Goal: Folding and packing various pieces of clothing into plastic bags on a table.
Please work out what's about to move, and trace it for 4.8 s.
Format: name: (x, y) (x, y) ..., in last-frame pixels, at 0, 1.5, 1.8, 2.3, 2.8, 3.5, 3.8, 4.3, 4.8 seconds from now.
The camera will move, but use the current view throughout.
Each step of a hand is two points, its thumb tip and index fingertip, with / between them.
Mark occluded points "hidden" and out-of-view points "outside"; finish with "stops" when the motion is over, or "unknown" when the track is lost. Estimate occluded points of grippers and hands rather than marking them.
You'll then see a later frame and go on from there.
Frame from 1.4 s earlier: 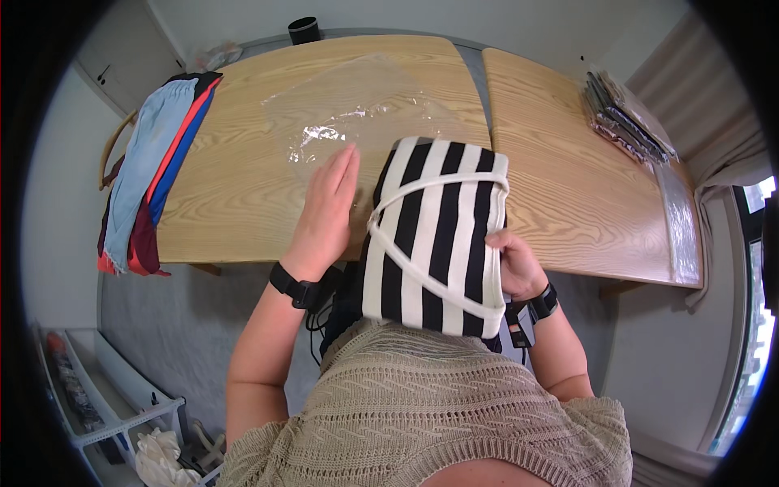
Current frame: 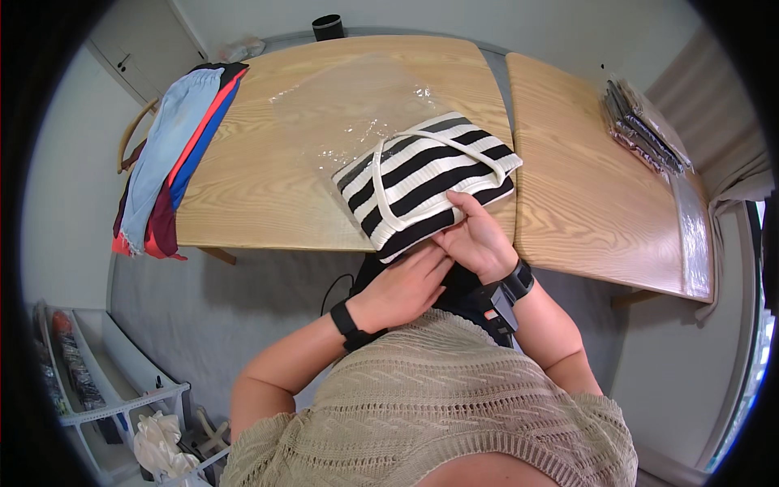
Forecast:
black and white striped top: (424, 183) (353, 106) (345, 101) (371, 97) (371, 97) (383, 114) (387, 146) (389, 148) (393, 185)
clear plastic bag: (371, 134) (375, 147) (368, 146) (381, 153) (390, 156) (389, 166) (389, 205) (391, 206) (396, 184)
left hand: (439, 295)/(450, 266) (416, 278)/(405, 244) (409, 286)/(403, 251) (388, 292)/(388, 266) (300, 124)/(314, 157) (318, 167)/(309, 183) (292, 211)/(294, 215) (305, 230)/(318, 210) (291, 208)/(304, 231)
right hand: (449, 191)/(433, 185) (358, 111)/(348, 109) (353, 104)/(346, 102) (373, 128)/(370, 130) (447, 103)/(459, 115) (458, 156)/(464, 158) (493, 206)/(493, 191) (477, 220)/(462, 200) (492, 208)/(482, 222)

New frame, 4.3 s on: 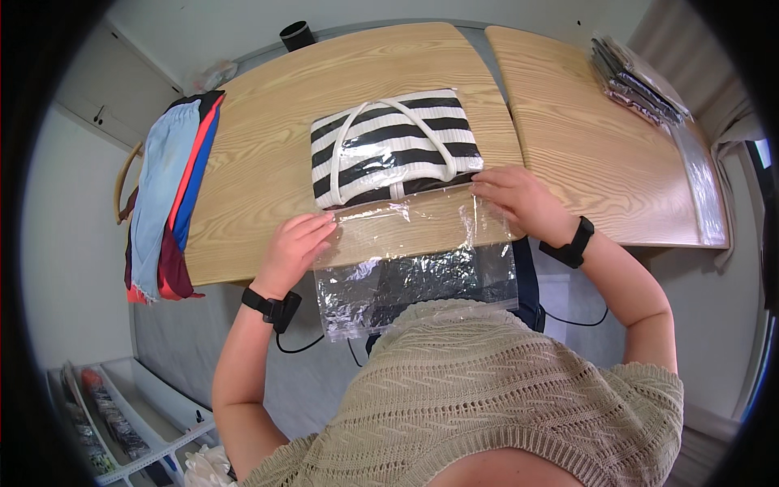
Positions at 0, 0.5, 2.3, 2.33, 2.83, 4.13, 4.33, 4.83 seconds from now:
black and white striped top: (394, 147) (405, 185) (403, 185) (403, 185) (403, 185) (374, 134) (379, 134) (431, 185)
clear plastic bag: (408, 207) (410, 185) (399, 174) (399, 174) (399, 174) (373, 128) (378, 130) (431, 185)
left hand: (324, 246)/(334, 223) (306, 228)/(324, 248) (395, 227)/(392, 180) (397, 227)/(393, 180) (365, 248)/(370, 229) (327, 182)/(310, 152) (328, 178)/(318, 156) (364, 205)/(357, 220)
right hand: (496, 205)/(479, 188) (509, 192)/(501, 207) (422, 201)/(422, 163) (423, 201)/(422, 163) (490, 207)/(474, 192) (449, 138)/(445, 91) (447, 149)/(443, 116) (508, 172)/(501, 170)

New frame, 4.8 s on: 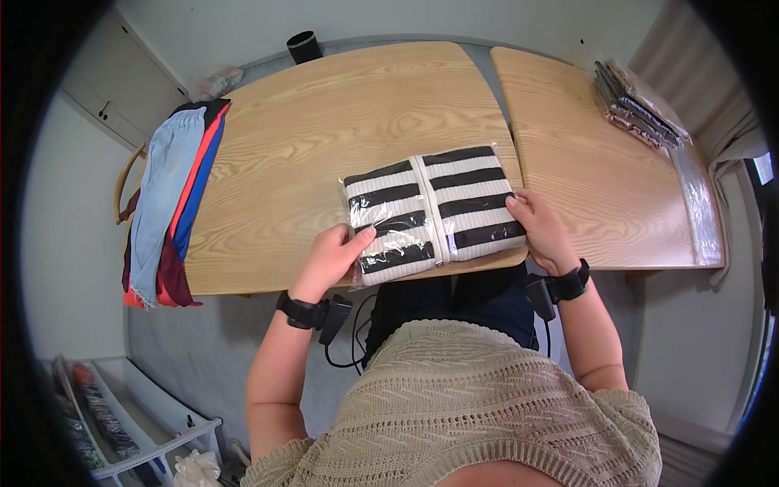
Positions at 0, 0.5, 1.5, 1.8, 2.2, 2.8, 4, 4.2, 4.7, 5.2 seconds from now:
black and white striped top: (432, 212) (430, 214) (430, 214) (434, 215) (432, 211) (443, 194) (667, 72) (660, 80) (653, 94) (652, 93)
clear plastic bag: (432, 212) (430, 214) (430, 214) (434, 215) (432, 211) (443, 196) (666, 74) (660, 82) (652, 95) (652, 93)
left hand: (366, 229)/(358, 243) (429, 255)/(429, 201) (411, 247)/(408, 197) (347, 232)/(326, 218) (370, 235)/(349, 233) (384, 216)/(386, 211) (365, 241)/(379, 246) (370, 240)/(384, 251) (371, 240)/(382, 248) (365, 217)/(371, 217)
right hand: (508, 201)/(501, 198) (447, 234)/(443, 195) (454, 250)/(452, 200) (499, 261)/(508, 197) (503, 244)/(520, 191) (479, 255)/(475, 246) (681, 85)/(671, 80) (674, 90)/(667, 87) (669, 106)/(659, 107) (588, 195)/(586, 185)

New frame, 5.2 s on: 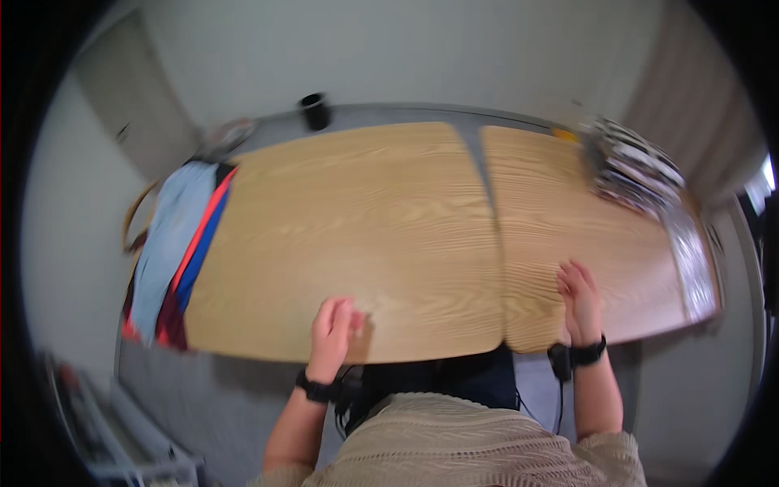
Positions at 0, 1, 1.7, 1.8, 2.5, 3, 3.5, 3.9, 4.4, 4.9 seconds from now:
light blue jeans: (168, 237) (166, 235) (423, 311) (416, 311) (548, 319) (661, 409) (608, 429) (598, 396) (627, 381) (618, 408)
left hand: (347, 306)/(353, 305) (163, 268)/(163, 270) (406, 300)/(401, 273) (352, 310)/(333, 282) (524, 262)/(532, 234) (671, 403)/(687, 406) (624, 408)/(634, 404) (607, 362)/(613, 349) (639, 346)/(638, 342) (648, 372)/(646, 369)
right hand: (571, 272)/(569, 262) (549, 307)/(544, 302) (477, 334)/(498, 298) (477, 335)/(490, 305) (665, 376)/(672, 363) (649, 439)/(672, 431) (628, 437)/(632, 434) (644, 420)/(648, 415) (656, 415)/(658, 411) (660, 425)/(660, 417)

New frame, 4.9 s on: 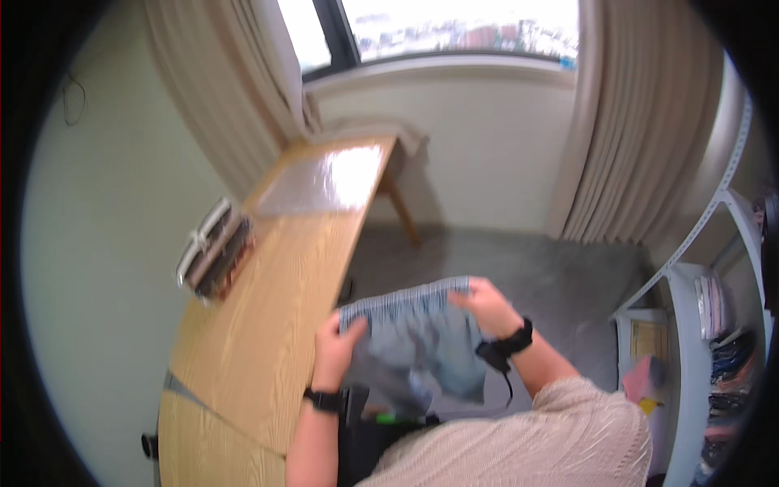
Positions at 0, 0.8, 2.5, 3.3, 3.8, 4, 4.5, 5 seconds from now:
light blue jeans: (414, 341) (400, 293) (349, 346) (311, 389) (283, 429) (280, 453) (261, 439) (260, 438)
left hand: (363, 321)/(363, 319) (416, 320)/(407, 291) (323, 333)/(330, 306) (230, 373)/(211, 342) outside outside outside outside
right hand: (447, 296)/(440, 292) (419, 300)/(409, 282) (417, 378)/(411, 373) (423, 390)/(426, 386) (418, 336)/(414, 332) (397, 321)/(390, 315) (288, 323)/(278, 311) (314, 338)/(333, 329)

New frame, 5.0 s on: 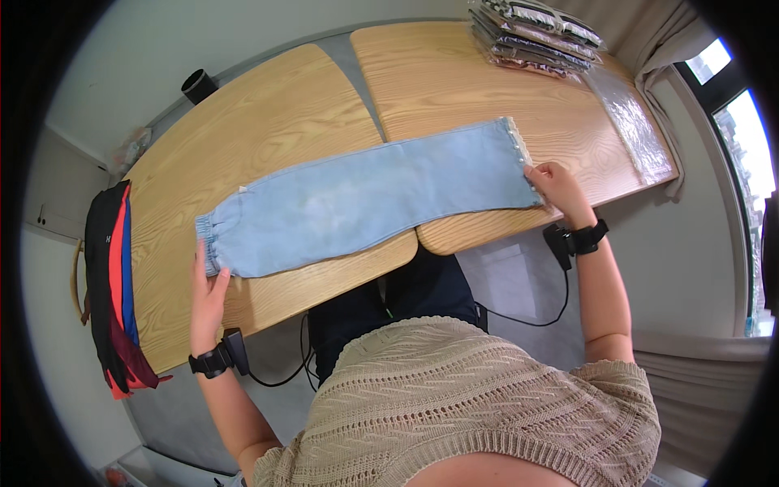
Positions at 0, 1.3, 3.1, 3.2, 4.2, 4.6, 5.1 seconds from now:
light blue jeans: (371, 197) (319, 215) (341, 217) (344, 216) (389, 201) stops
left hand: (228, 266)/(207, 237) (246, 268)/(224, 250) (200, 238)/(190, 230) (205, 229)/(191, 219) (358, 223)/(338, 191) (381, 229)/(363, 191) (390, 240)/(371, 200)
right hand: (525, 170)/(537, 180) (394, 211)/(385, 178) (509, 190)/(518, 171) stops

